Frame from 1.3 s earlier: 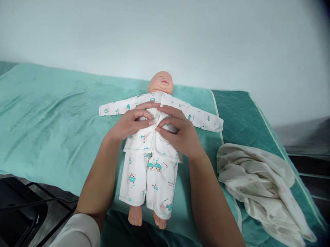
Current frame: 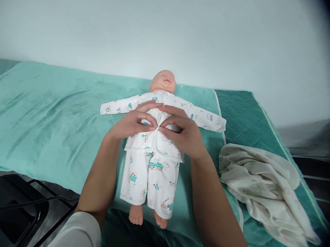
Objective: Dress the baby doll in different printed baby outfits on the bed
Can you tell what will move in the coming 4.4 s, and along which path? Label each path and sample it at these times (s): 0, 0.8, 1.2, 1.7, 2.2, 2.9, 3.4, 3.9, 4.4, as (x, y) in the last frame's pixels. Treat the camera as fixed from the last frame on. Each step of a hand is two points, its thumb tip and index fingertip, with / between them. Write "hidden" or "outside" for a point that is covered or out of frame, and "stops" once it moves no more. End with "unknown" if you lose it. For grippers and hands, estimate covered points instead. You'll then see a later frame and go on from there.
baby doll: (159, 123) (159, 123) (159, 123) (159, 123) (159, 123) (157, 124) (165, 121) (161, 125) (156, 119)
white shirt with teal print: (160, 121) (159, 121) (183, 112) (181, 116) (187, 119) (181, 110) (134, 125) (133, 131) (184, 127)
left hand: (159, 129)/(156, 131) (161, 129)/(155, 128) (125, 93)/(124, 101) (142, 101)/(145, 96) (124, 101)/(129, 97) (124, 100)/(128, 97) (117, 106)/(122, 101) (134, 107)/(135, 96) (125, 106)/(126, 96)
right hand: (159, 127)/(160, 130) (154, 129)/(159, 132) (186, 112)/(184, 110) (178, 110)/(176, 102) (192, 104)/(187, 99) (135, 109)/(132, 103) (148, 98)/(146, 95) (138, 102)/(137, 93) (184, 113)/(179, 103)

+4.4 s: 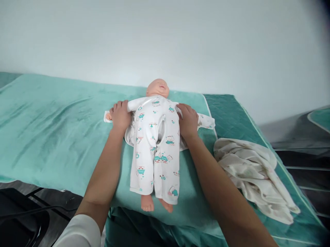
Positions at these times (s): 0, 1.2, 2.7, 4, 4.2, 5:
baby doll: (156, 121) (150, 120) (151, 121) (153, 117) stops
white shirt with teal print: (181, 127) (181, 124) (190, 128) stops
white pants with teal print: (156, 150) (156, 150) (153, 149) (152, 156) (152, 151) (156, 156)
left hand: (128, 111)/(128, 102) (173, 111)/(177, 109) (138, 109)/(136, 105) (133, 119)/(132, 115) (136, 113)/(136, 110) (142, 134)/(140, 133)
right hand: (180, 114)/(176, 106) (194, 110)/(188, 110) (169, 113)/(163, 106) (166, 135)/(175, 137) (165, 126)/(174, 132) (168, 121)/(170, 124)

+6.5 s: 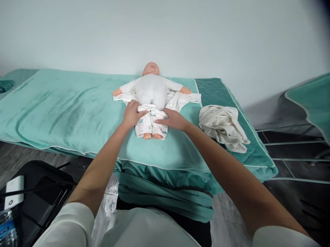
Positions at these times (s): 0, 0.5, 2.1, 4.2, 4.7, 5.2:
baby doll: (151, 93) (151, 93) (151, 93) (104, 88) (101, 86) (101, 86)
white shirt with teal print: (174, 99) (174, 99) (174, 99) (174, 99) (154, 99) (176, 100)
white pants with teal print: (152, 121) (153, 123) (153, 127) (129, 122) (130, 121) (152, 103)
left hand: (146, 111)/(141, 109) (149, 137)/(147, 113) (93, 52)/(70, 79) (95, 91)/(93, 94) (127, 110)/(127, 109) (145, 94)/(147, 88)
right hand: (155, 121)/(160, 117) (156, 132)/(157, 118) unknown

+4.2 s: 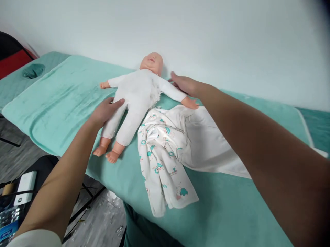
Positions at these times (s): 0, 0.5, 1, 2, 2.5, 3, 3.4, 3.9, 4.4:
white shirt with teal print: (211, 141) (217, 137) hidden (99, 218) (4, 233) (28, 215) (30, 242) stops
white pants with teal print: (162, 158) (166, 161) outside (93, 217) outside (24, 217) (29, 242) stops
left hand: (124, 100)/(120, 101) (168, 146)/(167, 141) (251, 168)/(267, 159) (97, 192)/(92, 174) (28, 216)/(30, 208) (48, 211)/(34, 204) (115, 212)/(115, 203) (254, 211)/(262, 205) outside/(300, 182)
right hand: (171, 71)/(168, 84) (237, 117)/(233, 114) unknown

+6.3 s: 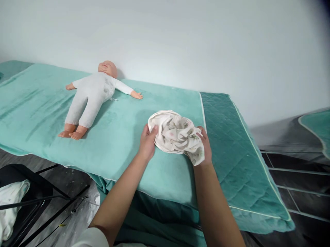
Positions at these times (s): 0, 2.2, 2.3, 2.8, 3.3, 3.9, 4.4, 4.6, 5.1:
cream baby shirt: (173, 132) (172, 134) (172, 135) (171, 135) (166, 145) (157, 139) (158, 129) (161, 142) (155, 141)
cream printed baby pants: (192, 144) (230, 145) (223, 147) (226, 151) (229, 155) stops
left hand: (156, 124)/(156, 125) (165, 130)/(163, 125) (165, 130)/(162, 125) (163, 129)/(160, 124) (186, 128)/(174, 135) (130, 94)/(146, 89) (104, 105)/(109, 101) (116, 106)/(111, 106) (142, 128)/(146, 125)
right hand: (192, 133)/(191, 134) (231, 140)/(241, 145) (222, 143)/(233, 148) (223, 150)/(236, 145) (188, 127)/(184, 108) (174, 110)/(179, 113) (231, 125)/(215, 119) (234, 116)/(219, 109) (166, 133)/(165, 124)

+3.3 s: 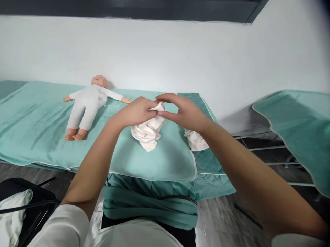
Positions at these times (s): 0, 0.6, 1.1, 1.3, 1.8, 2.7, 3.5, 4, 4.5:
cream baby shirt: (148, 128) (142, 126) (144, 121) (148, 132) (146, 136) (146, 125) (143, 124) (142, 124) (146, 125)
left hand: (158, 115)/(151, 120) (122, 98)/(131, 94) (104, 108)/(107, 105) (113, 109)/(109, 109) (134, 126)/(137, 123) (138, 113)/(134, 107) (129, 135)/(129, 136) (123, 134)/(123, 134) (110, 124)/(109, 120)
right hand: (158, 114)/(156, 104) (147, 104)/(151, 106) (188, 112)/(179, 110) (190, 106)/(182, 104) (153, 128)/(152, 121) (153, 114)/(156, 109) (157, 136)/(157, 135) (156, 135)/(157, 138) (129, 119)/(131, 113)

